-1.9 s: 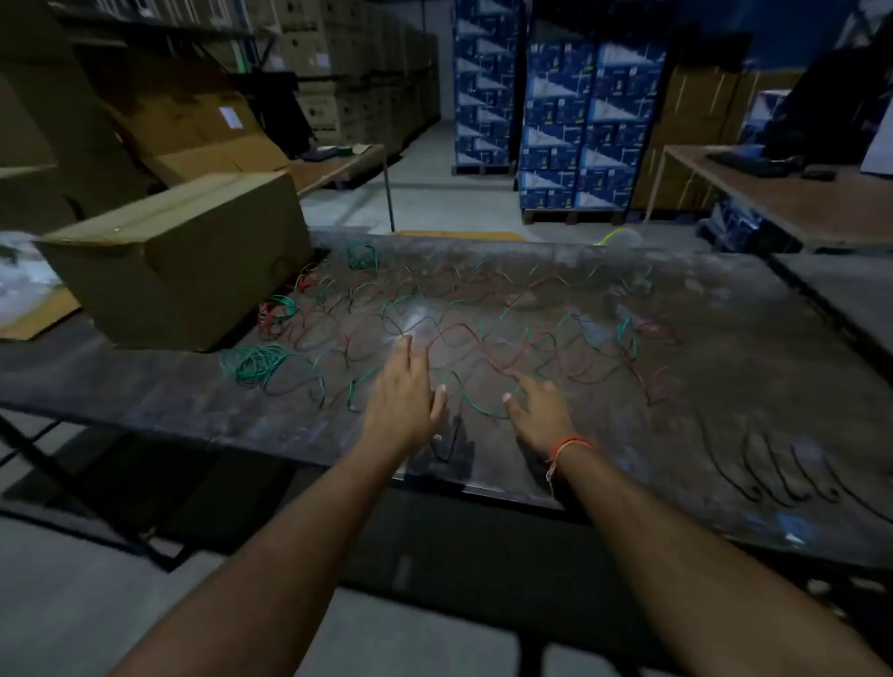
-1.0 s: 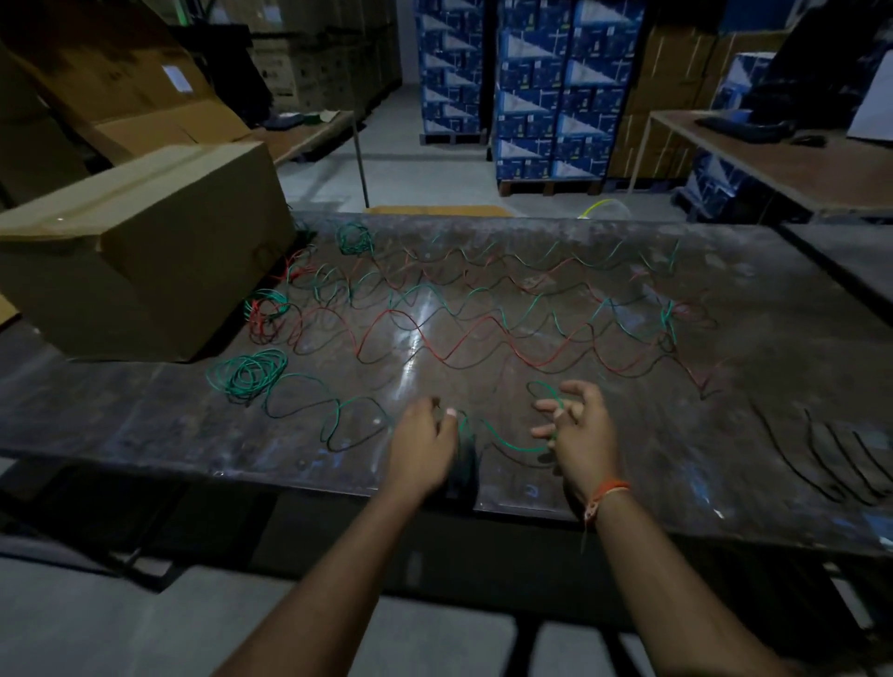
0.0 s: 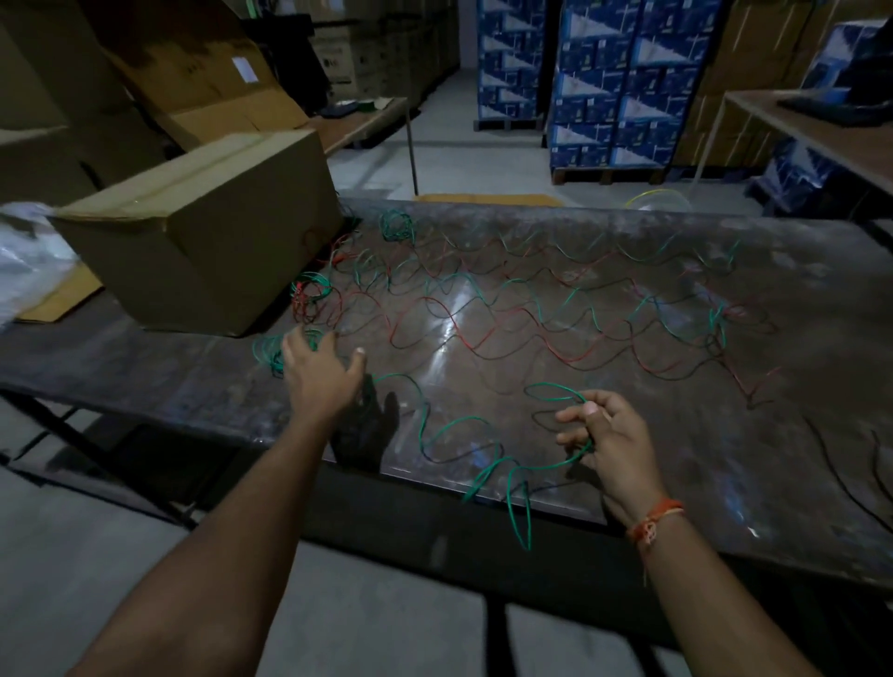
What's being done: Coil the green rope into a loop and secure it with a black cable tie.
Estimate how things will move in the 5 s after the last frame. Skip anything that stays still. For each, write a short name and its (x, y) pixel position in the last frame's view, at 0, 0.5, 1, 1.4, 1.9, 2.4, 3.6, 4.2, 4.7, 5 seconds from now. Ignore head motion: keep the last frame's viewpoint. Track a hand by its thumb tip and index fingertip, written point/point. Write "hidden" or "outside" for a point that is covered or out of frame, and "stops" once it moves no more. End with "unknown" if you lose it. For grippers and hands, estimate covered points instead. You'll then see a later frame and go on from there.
green rope: (424, 419) (406, 449) (507, 522) outside outside outside (662, 629) (592, 604) (606, 558) (754, 558)
left hand: (358, 352)/(332, 338) (338, 359)/(320, 372) (428, 432)/(402, 443) (545, 490)/(503, 494) (692, 564)/(703, 594) (577, 461)/(620, 497) (592, 474)/(605, 507) (551, 476)/(562, 498) (556, 447)/(563, 478) (654, 455)/(650, 494)
right hand: (588, 404)/(576, 401) (552, 403)/(540, 400) (618, 421)/(608, 419) (740, 473)/(733, 476) (782, 528)/(776, 539) (747, 519)/(741, 539) (621, 478)/(624, 482) (587, 468)/(592, 478) (602, 451)/(604, 463) (696, 444)/(706, 458)

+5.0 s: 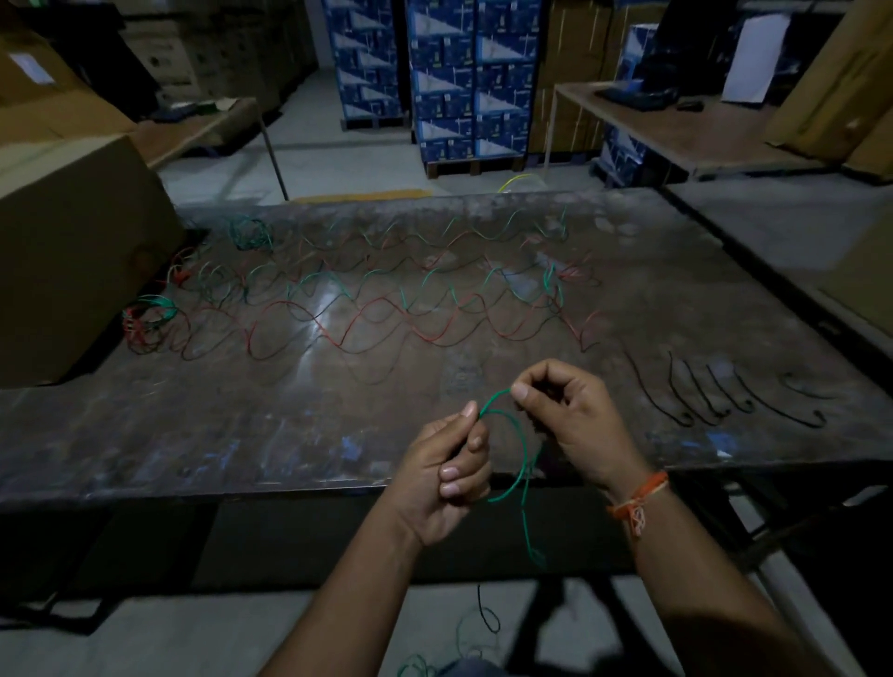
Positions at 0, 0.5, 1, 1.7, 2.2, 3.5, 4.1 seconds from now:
green rope: (520, 468) (579, 415) (565, 413) (587, 417) (545, 393) (470, 387) (464, 396)
left hand: (475, 405)/(474, 440) (531, 382)/(566, 380) (510, 374)/(524, 368) (559, 392)/(583, 412) (528, 364)/(531, 374) (440, 368)/(442, 365) (430, 360)/(451, 361)
right hand: (512, 388)/(518, 397) (592, 419)/(589, 421) (652, 460)/(644, 462) (590, 378)/(584, 372) (536, 358)/(538, 381) (545, 438)/(550, 423) (527, 439)/(528, 455)

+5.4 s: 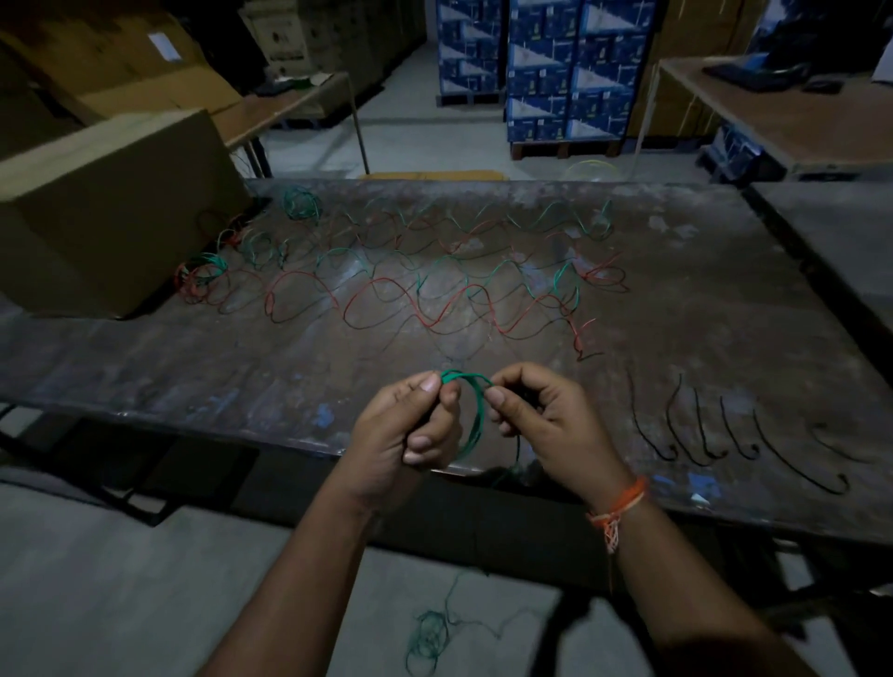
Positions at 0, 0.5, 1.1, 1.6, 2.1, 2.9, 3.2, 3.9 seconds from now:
green rope: (465, 413) (356, 373) (261, 422) (289, 467) (340, 451) (367, 451) (355, 445) (301, 430)
left hand: (442, 378)/(455, 402) (309, 339)/(313, 352) (223, 373)/(238, 374) (299, 441)/(302, 475) (290, 421)/(285, 449) (313, 435)/(306, 466) (299, 426)/(291, 456) (249, 395)/(243, 417)
right hand: (490, 392)/(486, 396) (474, 389)/(464, 397) (367, 501)/(366, 507) (314, 465)/(299, 457) (397, 472)/(403, 489) (431, 522)/(439, 535) (461, 488)/(465, 500) (397, 510)/(394, 522)

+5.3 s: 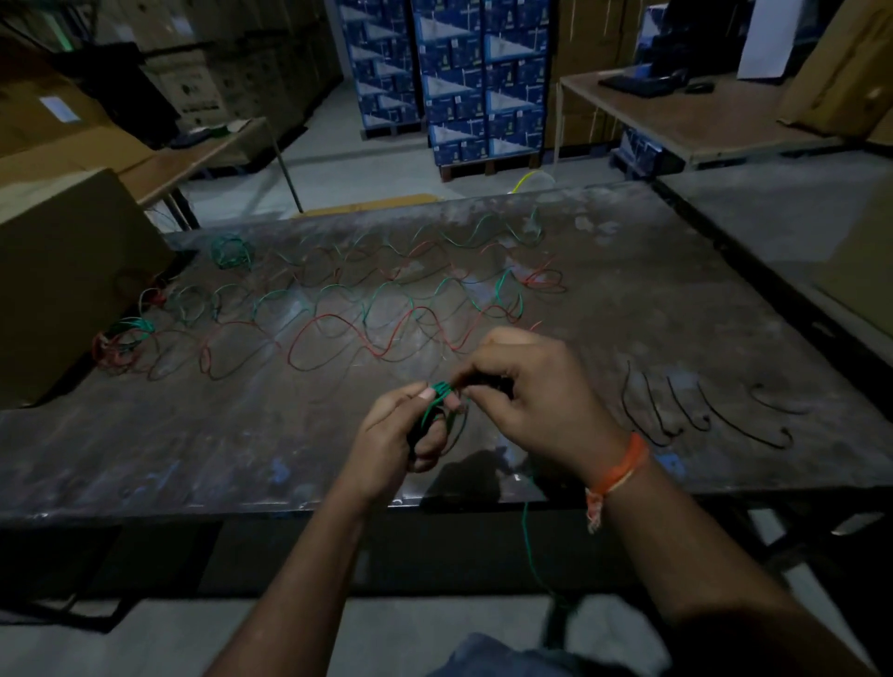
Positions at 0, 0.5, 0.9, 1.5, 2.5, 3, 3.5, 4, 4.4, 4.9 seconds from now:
green rope: (444, 412) (476, 417) (461, 424) (342, 377) (326, 398) (366, 453) (379, 442) (323, 393) (304, 360) (305, 365)
left hand: (434, 386)/(456, 408) (446, 383)/(454, 401) (434, 384)/(459, 413) (310, 357)/(299, 365) (319, 377)/(345, 407) (332, 424)/(332, 444) (358, 416)/(358, 429) (292, 374)/(287, 375) (281, 342)/(279, 343) (317, 349)/(318, 370)
right hand: (466, 388)/(453, 383) (481, 375)/(473, 415) (471, 373)/(473, 412) (456, 444)/(455, 430) (340, 375)/(321, 356) (375, 419)/(364, 432) (391, 402)/(386, 431) (416, 466)/(408, 449) (381, 428)/(386, 445) (304, 370)/(304, 373)

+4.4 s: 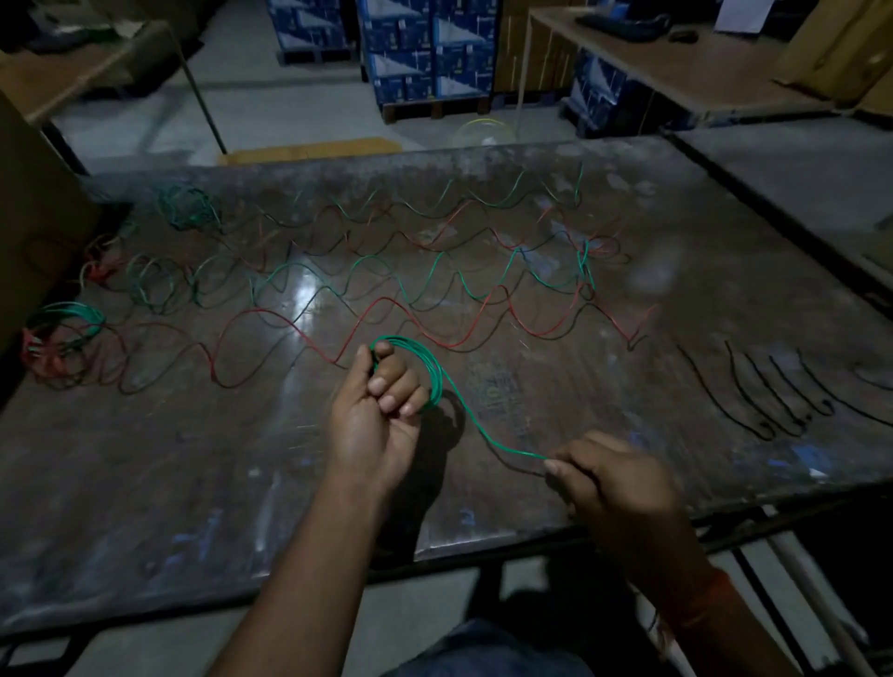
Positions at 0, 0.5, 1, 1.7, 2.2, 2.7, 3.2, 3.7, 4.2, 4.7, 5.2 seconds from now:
green rope: (421, 374) (454, 388) (509, 426) (593, 435) (605, 482) (632, 483) (556, 456) (592, 476) (517, 472) (485, 491) (410, 528)
left hand: (374, 348)/(386, 352) (451, 360)/(467, 392) (483, 380)/(501, 413) (542, 390)/(559, 415) (563, 442)/(587, 476) (607, 448)/(623, 474) (487, 419)/(523, 439) (576, 443)/(551, 479) (489, 423)/(491, 453) (456, 436)/(467, 466) (346, 501)/(369, 523)
right hand: (549, 459)/(554, 479) (473, 400)/(467, 403) (514, 370)/(507, 364) (628, 417)/(614, 453) (675, 494)/(686, 505) (699, 494)/(712, 508) (665, 508)/(666, 518) (599, 466)/(606, 458) (569, 473)/(556, 456) (517, 469)/(511, 437) (658, 521)/(647, 529)

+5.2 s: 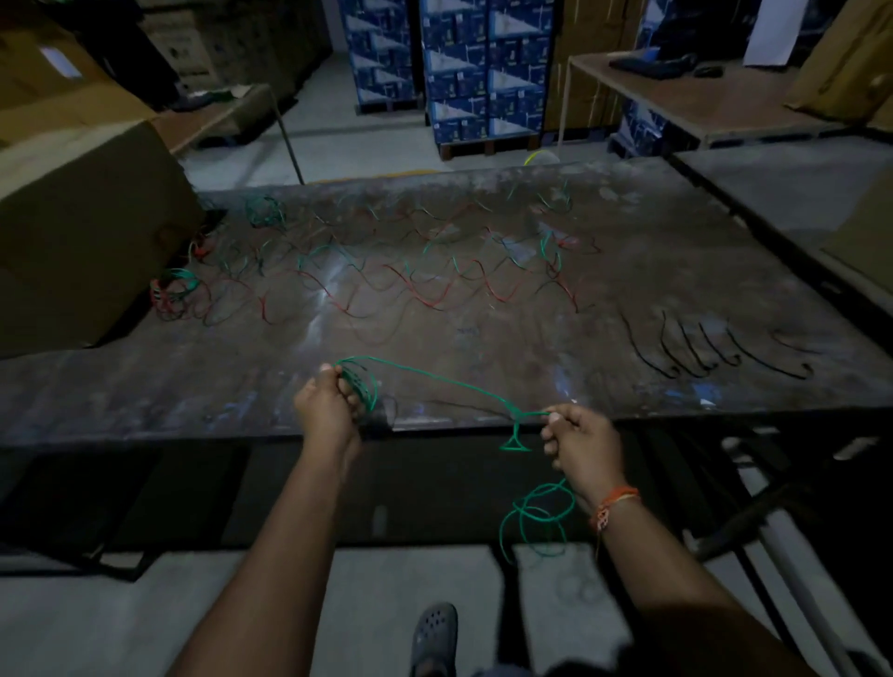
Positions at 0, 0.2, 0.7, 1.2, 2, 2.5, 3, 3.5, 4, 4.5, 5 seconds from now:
green rope: (366, 387) (339, 423) (398, 428) (493, 463) (483, 452) (470, 441) (467, 477) (464, 469) (457, 451) (418, 439) (436, 443)
left hand: (328, 368)/(338, 376) (304, 406)/(313, 410) (367, 405)/(384, 414) (519, 437)/(492, 467) (470, 399)/(491, 436) (471, 422)/(464, 454) (476, 474)/(455, 508) (474, 468)/(456, 501) (443, 417)/(449, 446) (386, 415)/(390, 426) (424, 415)/(445, 444)
right hand: (555, 416)/(542, 417) (607, 469)/(596, 466) (582, 479)/(573, 479) (553, 443)/(541, 439) (540, 461)/(509, 424) (501, 489)/(496, 492) (532, 480)/(520, 475) (547, 483)/(536, 482) (525, 490)/(518, 504) (544, 465)/(546, 475) (487, 498)/(479, 500)

